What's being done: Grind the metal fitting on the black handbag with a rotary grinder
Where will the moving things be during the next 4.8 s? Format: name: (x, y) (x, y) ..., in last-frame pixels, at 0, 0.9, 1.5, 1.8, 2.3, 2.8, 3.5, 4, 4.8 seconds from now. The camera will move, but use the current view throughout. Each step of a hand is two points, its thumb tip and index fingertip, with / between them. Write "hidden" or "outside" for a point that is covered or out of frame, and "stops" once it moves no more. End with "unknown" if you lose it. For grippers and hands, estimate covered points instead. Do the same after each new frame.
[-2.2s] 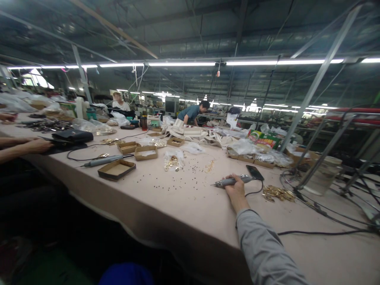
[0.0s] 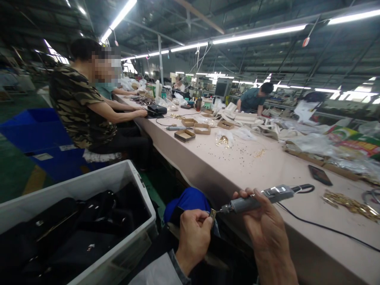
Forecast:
grey corded rotary tool: (259, 200) (255, 205) (259, 198) (260, 199) (278, 194) (266, 193) (259, 196) (251, 196) (250, 197)
right hand: (256, 189)/(256, 193) (230, 210)/(233, 205) (238, 210)/(241, 202) (238, 204)/(246, 196) (266, 192)/(267, 188) (260, 191)/(260, 188) (258, 190)/(257, 192) (250, 191)/(250, 192) (249, 192)/(249, 194)

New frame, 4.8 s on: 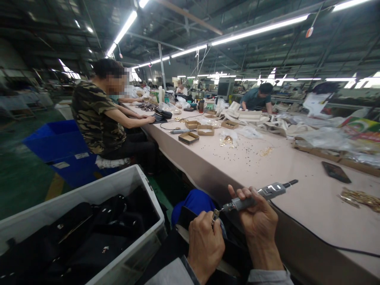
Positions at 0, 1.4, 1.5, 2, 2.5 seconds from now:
left hand: (213, 221)/(216, 220) (212, 219)/(216, 222) (212, 219)/(217, 223) (213, 218)/(217, 207) (214, 217)/(217, 210)

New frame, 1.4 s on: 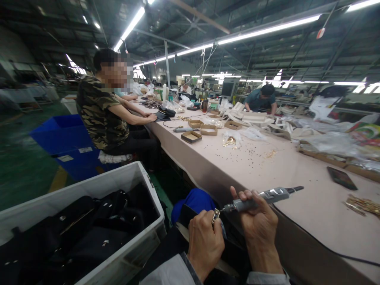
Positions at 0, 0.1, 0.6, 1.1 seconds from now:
left hand: (213, 219)/(218, 222) (214, 219)/(218, 223) (214, 218)/(219, 207) (215, 217)/(219, 210)

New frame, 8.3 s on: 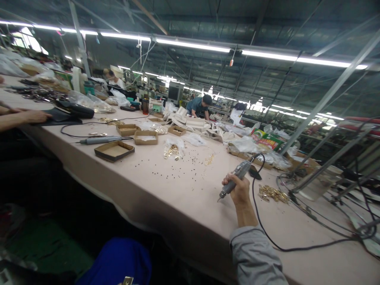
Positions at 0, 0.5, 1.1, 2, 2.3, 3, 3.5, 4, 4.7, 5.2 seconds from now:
grey corded rotary tool: (235, 178) (238, 195) (189, 252) (172, 258) (164, 265) (153, 275) (171, 267) outside outside outside
right hand: (230, 174)/(232, 175) (231, 190)/(232, 190) (172, 254)/(178, 243) (150, 262)/(154, 258) (132, 277)/(142, 272) outside outside/(146, 276) outside outside outside

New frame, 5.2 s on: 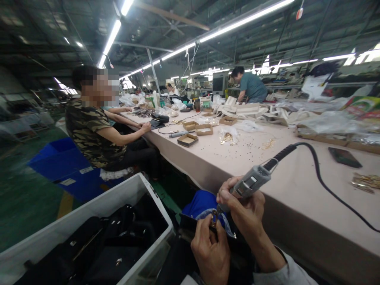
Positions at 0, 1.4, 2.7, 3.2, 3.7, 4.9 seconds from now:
grey corded rotary tool: (246, 186) (231, 182) (241, 185) (260, 176) (243, 183) (278, 175)
black handbag with metal fitting: (234, 258) (230, 245) (231, 246) (230, 249) (234, 247) (238, 232)
left hand: (217, 222)/(215, 216) (215, 218)/(214, 212) (217, 216)/(214, 209) (220, 211)/(220, 213) (222, 205)/(223, 210) (233, 197)/(234, 199)
right hand: (223, 192)/(228, 187) (215, 182)/(219, 185) (227, 190)/(229, 190) (248, 172)/(255, 171) (232, 189)/(230, 186) (268, 170)/(272, 167)

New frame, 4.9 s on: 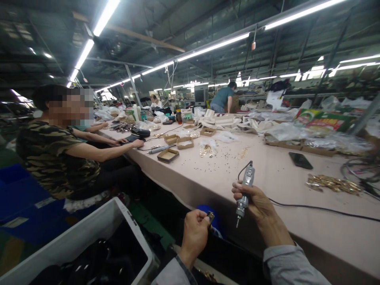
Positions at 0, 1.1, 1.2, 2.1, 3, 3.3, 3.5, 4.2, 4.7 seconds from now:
grey corded rotary tool: (245, 191) (238, 203) (237, 203) (238, 204) (240, 203) (240, 203) (240, 204) (252, 204) (260, 205)
black handbag with metal fitting: (214, 260) (220, 252) (221, 253) (224, 256) (197, 242) (197, 241) (196, 242) (194, 246) (219, 259)
left hand: (209, 218)/(210, 221) (224, 215)/(225, 217) (224, 216)/(225, 220) (224, 217)/(229, 228) (223, 224)/(224, 215) (222, 223)/(224, 216) (221, 223)/(223, 217) (218, 223)/(219, 217) (219, 222)/(218, 229)
right hand: (236, 187)/(240, 183) (235, 193)/(243, 196) (234, 193)/(243, 197) (234, 193)/(242, 198) (237, 193)/(242, 197) (237, 193)/(242, 198) (237, 194)/(243, 198) (244, 194)/(253, 198) (252, 195)/(262, 199)

